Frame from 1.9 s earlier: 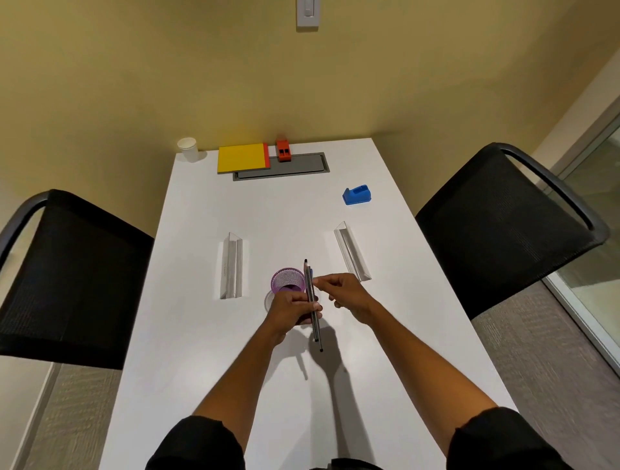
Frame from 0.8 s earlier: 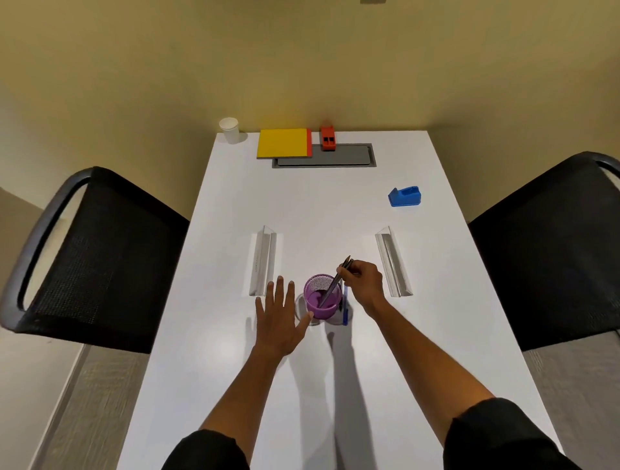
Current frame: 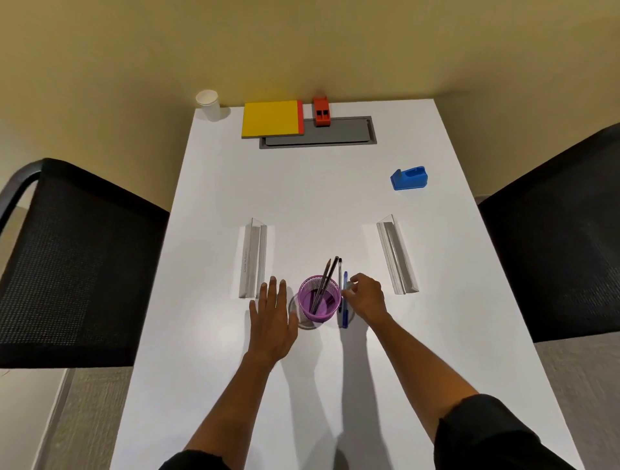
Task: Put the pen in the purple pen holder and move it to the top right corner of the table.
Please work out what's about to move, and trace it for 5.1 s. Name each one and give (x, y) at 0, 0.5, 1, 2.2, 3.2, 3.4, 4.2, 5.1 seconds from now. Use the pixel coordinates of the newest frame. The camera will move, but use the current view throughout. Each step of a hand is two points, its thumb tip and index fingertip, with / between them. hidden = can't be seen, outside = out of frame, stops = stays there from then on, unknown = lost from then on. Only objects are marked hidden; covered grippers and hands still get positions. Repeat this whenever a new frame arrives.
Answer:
blue pen: (345, 299) (338, 282) (350, 299) (377, 380) (362, 300) (368, 307) (338, 282) (327, 295)
black pen: (340, 280) (335, 279) (347, 292) (364, 358) (300, 308) (300, 300) (313, 281) (323, 300)
left hand: (292, 307)/(280, 279) (297, 305)/(285, 280) (297, 311)/(284, 284) (349, 347)/(352, 331) (307, 341)/(304, 332) (301, 332)/(301, 327) (316, 295)/(314, 289) (300, 322)/(288, 298)
right hand: (342, 291)/(350, 285) (336, 283)/(343, 283) (356, 302)/(360, 299) (363, 365)/(357, 358) (351, 327)/(345, 323) (349, 315)/(345, 323) (330, 294)/(331, 289) (342, 317)/(353, 294)

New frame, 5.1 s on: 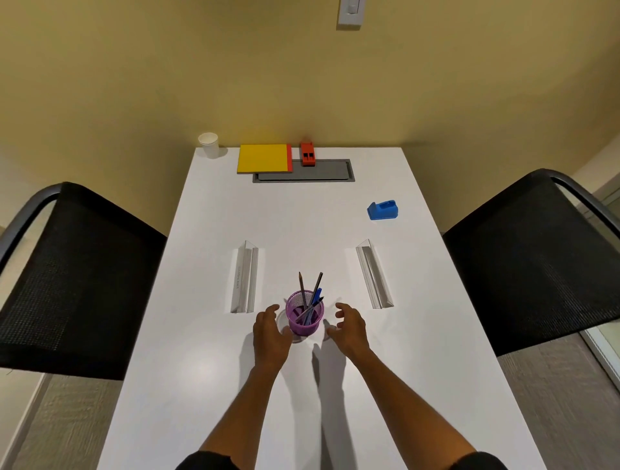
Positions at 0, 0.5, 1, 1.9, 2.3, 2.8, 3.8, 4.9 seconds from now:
purple mesh pen holder: (304, 313) (304, 309) (308, 309) (342, 379) outside outside outside outside
pair of dark pencils: (309, 295) (310, 293) (312, 294) (345, 348) (381, 448) outside outside outside
blue pen: (313, 305) (313, 305) (315, 305) (351, 363) (388, 469) outside outside outside
black pen: (309, 310) (309, 309) (311, 311) (353, 380) outside outside outside outside
left hand: (289, 328)/(278, 308) (313, 329)/(294, 306) (314, 322)/(302, 307) (348, 400)/(330, 364) outside/(359, 463) outside outside outside
right hand: (326, 325)/(336, 305) (306, 328)/(325, 301) (302, 325)/(311, 308) (340, 406)/(348, 359) outside/(377, 459) outside outside outside

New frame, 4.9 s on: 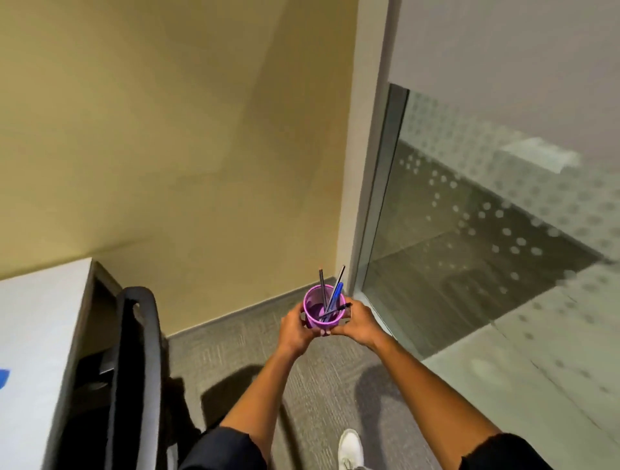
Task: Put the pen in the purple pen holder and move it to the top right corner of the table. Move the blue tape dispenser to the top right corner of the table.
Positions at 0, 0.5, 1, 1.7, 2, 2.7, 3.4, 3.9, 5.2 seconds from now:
purple mesh pen holder: (325, 306) (252, 242) (146, 220) outside outside outside stops
pair of dark pencils: (329, 288) (249, 225) (139, 204) outside outside outside stops
blue pen: (334, 298) (256, 230) (147, 208) outside outside outside stops
black pen: (334, 311) (260, 239) (154, 214) outside outside outside outside stops
blue tape dispenser: (4, 378) (4, 378) (4, 378) (4, 378) (4, 378) (4, 378) (4, 378) (4, 378) outside
left hand: (327, 338)/(316, 307) (261, 256)/(243, 243) (156, 228)/(133, 222) (12, 269)/outside outside outside outside outside outside
right hand: (324, 338)/(330, 304) (259, 257)/(257, 235) (154, 231)/(149, 213) (8, 278)/outside outside outside outside outside outside

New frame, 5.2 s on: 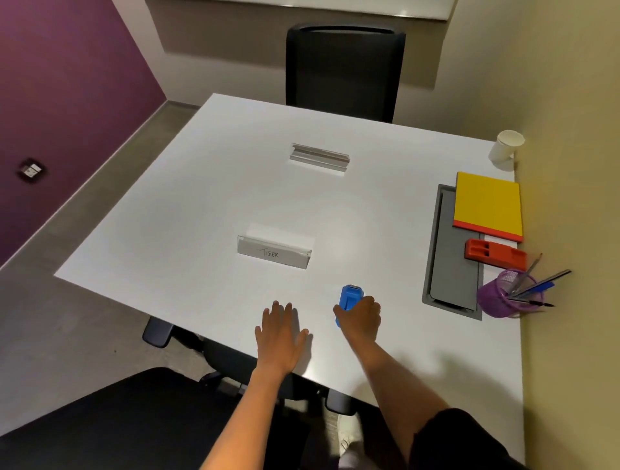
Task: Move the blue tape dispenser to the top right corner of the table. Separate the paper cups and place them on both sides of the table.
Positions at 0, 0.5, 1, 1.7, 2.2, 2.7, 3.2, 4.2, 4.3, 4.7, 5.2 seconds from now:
blue tape dispenser: (350, 301) (378, 313) (469, 341) (483, 342) (482, 340) (496, 343) stops
left hand: (305, 328)/(288, 304) (328, 329)/(313, 302) (391, 339)/(379, 307) (410, 342)/(397, 309) (401, 340)/(388, 307) (386, 322)/(370, 289) (256, 327)/(226, 295) outside outside outside outside
right hand: (335, 308)/(359, 306) (382, 331)/(388, 319) (483, 359)/(483, 330) (500, 362)/(501, 329) (496, 358)/(501, 324) (448, 320)/(457, 285) (293, 293)/(302, 251) outside outside outside outside

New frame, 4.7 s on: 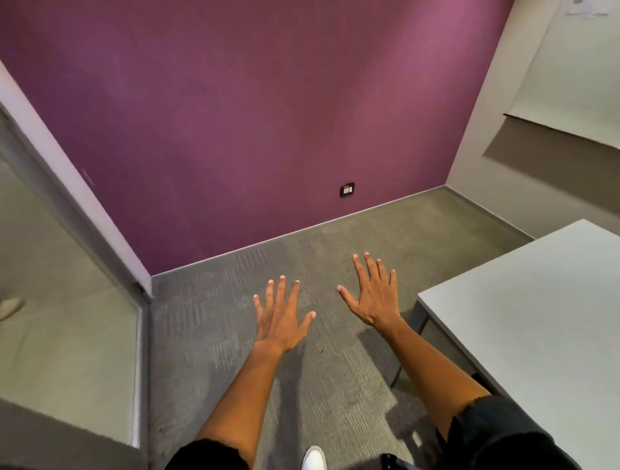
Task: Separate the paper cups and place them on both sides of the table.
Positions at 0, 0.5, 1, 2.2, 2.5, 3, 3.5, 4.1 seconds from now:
left hand: (313, 310)/(295, 279) (334, 221)/(324, 202) (372, 170)/(372, 157) (565, 147)/(576, 140) (618, 144)/outside outside outside outside
right hand: (340, 285)/(357, 256) (354, 212)/(373, 196) (389, 162)/(410, 155) (581, 147)/(611, 149) outside outside outside outside

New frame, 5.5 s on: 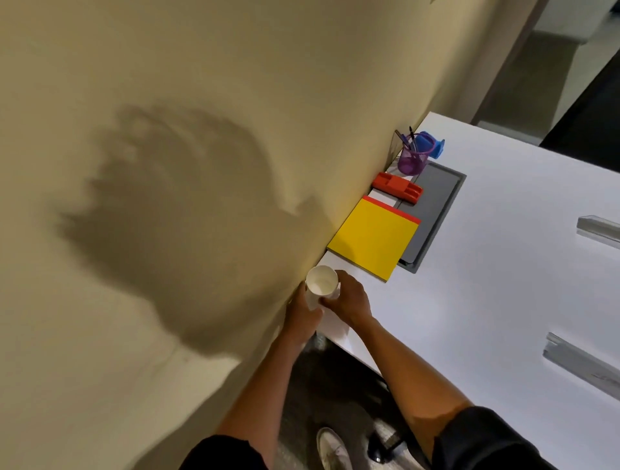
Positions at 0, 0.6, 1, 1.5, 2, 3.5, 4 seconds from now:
stacked white paper cups: (322, 285) (343, 288) (435, 344) outside outside outside outside
left hand: (323, 310)/(307, 278) (335, 317)/(325, 288) (425, 386)/(414, 347) outside unknown
right hand: (316, 302)/(332, 275) (334, 310)/(353, 278) (424, 396)/(456, 344) outside unknown

